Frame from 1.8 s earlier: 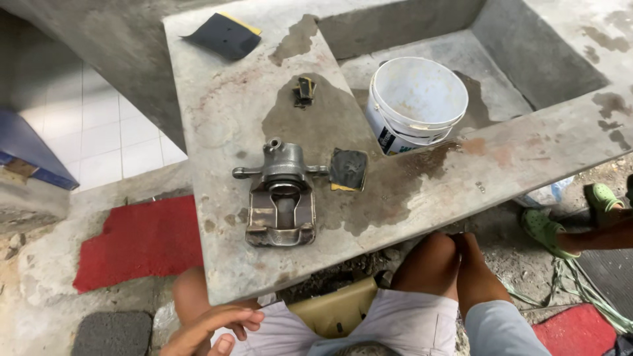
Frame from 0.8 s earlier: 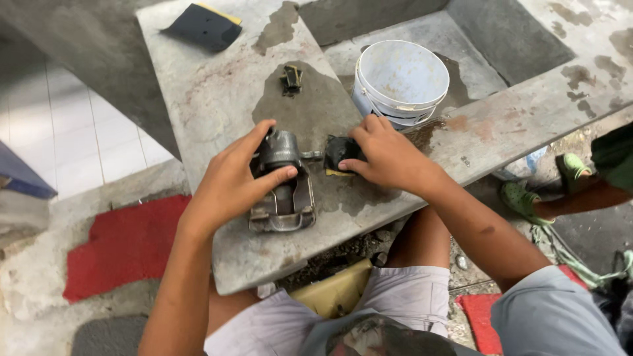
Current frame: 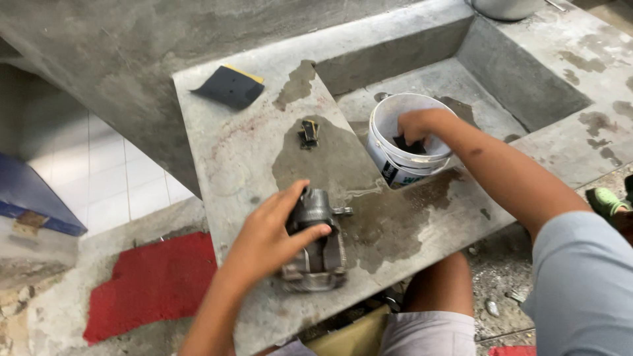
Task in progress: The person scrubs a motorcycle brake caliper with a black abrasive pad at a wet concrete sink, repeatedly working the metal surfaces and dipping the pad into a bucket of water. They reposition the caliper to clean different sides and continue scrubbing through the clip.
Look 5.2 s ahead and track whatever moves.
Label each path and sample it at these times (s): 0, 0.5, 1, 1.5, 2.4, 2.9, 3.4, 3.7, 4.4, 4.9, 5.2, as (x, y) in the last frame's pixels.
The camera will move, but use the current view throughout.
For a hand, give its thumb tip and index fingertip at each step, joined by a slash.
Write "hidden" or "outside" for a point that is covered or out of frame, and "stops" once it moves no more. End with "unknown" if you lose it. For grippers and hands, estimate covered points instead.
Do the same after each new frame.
metal brake caliper: (314, 240) (328, 243) (326, 251) (321, 248) (328, 245) (328, 242) (328, 241) (329, 239) (324, 233) (308, 225) (314, 234)
small black abrasive pad: (409, 144) (403, 143) (396, 141) hidden hidden hidden hidden (445, 104) (367, 183) (327, 206) (335, 213)
white plastic bucket: (408, 141) (408, 141) (408, 141) (416, 137) outside outside (611, 95) (611, 95) (611, 95) (611, 95) hidden
left hand: (325, 230)/(302, 181) (335, 229)/(300, 195) (330, 234)/(299, 202) (324, 234)/(293, 200) (327, 231)/(293, 197) (328, 228)/(294, 194) (323, 236)/(296, 188) (325, 236)/(300, 187) (325, 233)/(313, 179) (316, 220)/(326, 180) (321, 230)/(329, 183)
right hand: (400, 153)/(399, 148) (404, 168)/(403, 167) (392, 155)/(380, 150) (396, 162)/(401, 151) (593, 74)/outside (604, 51)/(632, 44) (589, 14)/(588, 26) (467, 92)/(458, 101) (380, 188)/(371, 177) (344, 225)/(333, 209) (360, 221)/(339, 206)

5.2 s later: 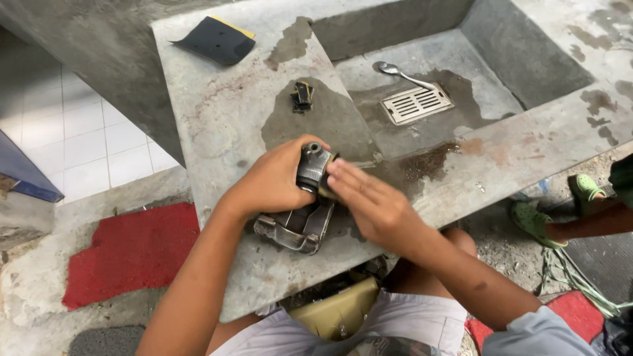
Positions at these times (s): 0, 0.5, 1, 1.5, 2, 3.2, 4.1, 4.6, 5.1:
metal brake caliper: (307, 201) (310, 201) (309, 202) (311, 214) (319, 223) (329, 217) stops
small black abrasive pad: (329, 178) (329, 176) (328, 173) (335, 184) (338, 212) (347, 208) (345, 210) (345, 204) (349, 200)
left hand: (313, 196)/(324, 148) (334, 199)/(310, 154) (334, 200)/(314, 151) (336, 214)/(324, 162) (344, 221)/(329, 170) (330, 210)/(333, 180) (345, 222)/(332, 173) (344, 222)/(333, 171) (346, 229)/(333, 174)
right hand: (355, 188)/(334, 171) (354, 183)/(335, 169) (349, 186)/(332, 173) (355, 196)/(337, 179) (362, 200)/(345, 188) (365, 219)/(355, 207) (364, 205)/(351, 192) (375, 205)/(354, 193) (371, 207)/(357, 196)

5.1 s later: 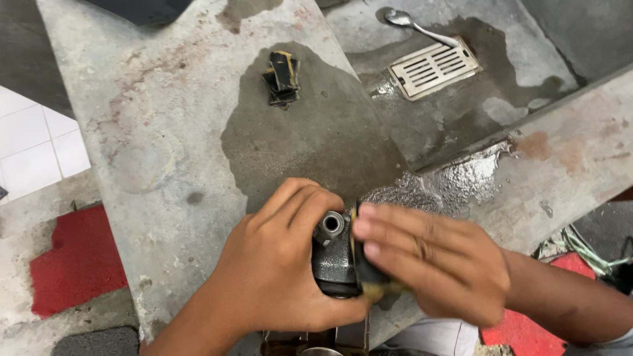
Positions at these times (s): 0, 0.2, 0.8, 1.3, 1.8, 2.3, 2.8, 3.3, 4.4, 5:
metal brake caliper: (331, 287) (332, 287) (333, 287) (332, 287) (333, 285) (338, 282) (329, 266) (324, 254) (343, 254) (348, 262)
small black abrasive pad: (366, 257) (370, 249) (368, 255) (365, 269) (368, 299) (438, 162) (430, 162) (437, 171) (406, 251) (407, 230)
left hand: (361, 296)/(337, 210) (360, 296)/(337, 210) (355, 287)/(337, 213) (366, 289)/(336, 210) (365, 296)/(337, 209) (368, 295)/(352, 204) (361, 292)/(302, 206) (341, 298)/(332, 205) (359, 293)/(327, 218) (364, 295)/(324, 215)
right hand: (402, 268)/(380, 253) (394, 267)/(378, 250) (405, 264)/(379, 250) (399, 267)/(375, 252) (391, 269)/(380, 252) (457, 159)/(431, 149) (430, 167)/(432, 160) (412, 170)/(424, 157) (386, 248)/(368, 240) (422, 212)/(368, 228)

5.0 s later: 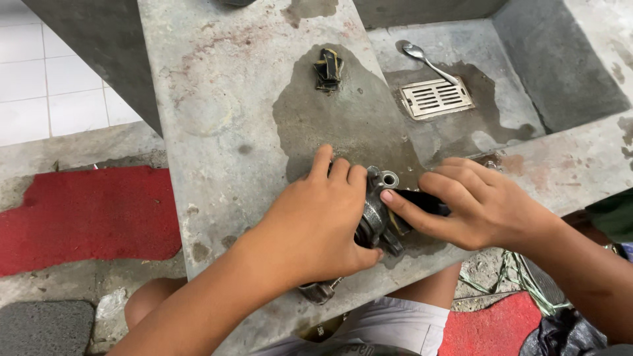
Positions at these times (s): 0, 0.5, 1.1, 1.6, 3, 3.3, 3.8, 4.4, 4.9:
small black abrasive pad: (415, 206) (399, 220) (397, 224) (395, 228) (389, 230) (392, 229) (393, 230) (381, 230) (382, 228)
left hand: (374, 254)/(349, 185) (370, 255)/(349, 196) stops
right hand: (428, 195)/(386, 198) (422, 210)/(386, 200) (416, 218)/(387, 201) (420, 221)/(388, 197) (421, 243)/(391, 203) (404, 224)/(379, 203) stops

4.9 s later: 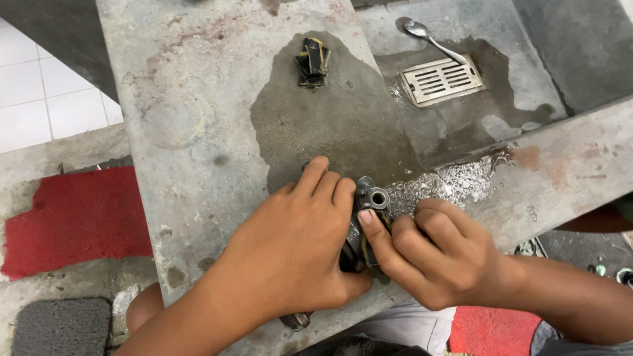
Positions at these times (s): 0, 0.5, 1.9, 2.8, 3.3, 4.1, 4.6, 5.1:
small black abrasive pad: (370, 242) (370, 245) (367, 245) (371, 245) (368, 243) (382, 248) (376, 250) (371, 246)
right hand: (391, 232)/(364, 211) (395, 235)/(364, 212) (398, 236)/(372, 214) (397, 238)/(366, 212) (396, 237)/(371, 216) (391, 233)/(363, 210) (413, 245)/(389, 226) (394, 233)/(367, 213)

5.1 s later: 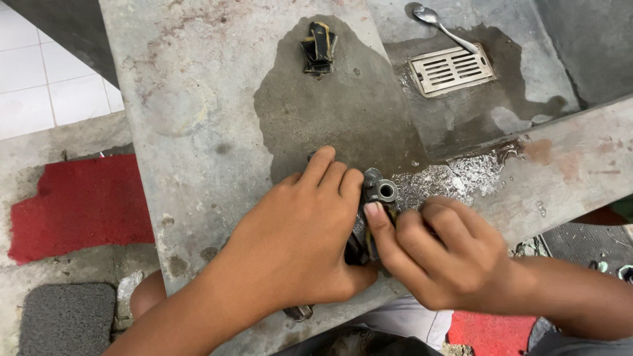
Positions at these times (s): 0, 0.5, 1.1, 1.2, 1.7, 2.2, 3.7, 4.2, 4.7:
small black abrasive pad: (375, 237) (371, 236) (378, 238) (384, 240) (393, 241) (381, 239) (380, 238) (378, 236) (380, 241)
right hand: (399, 225)/(372, 203) (389, 224)/(366, 206) (396, 219)/(376, 209) (397, 219)/(381, 207) (405, 218)/(386, 210) (403, 233)/(380, 216) (397, 230)/(374, 207) (394, 231)/(370, 205) (415, 240)/(392, 216)

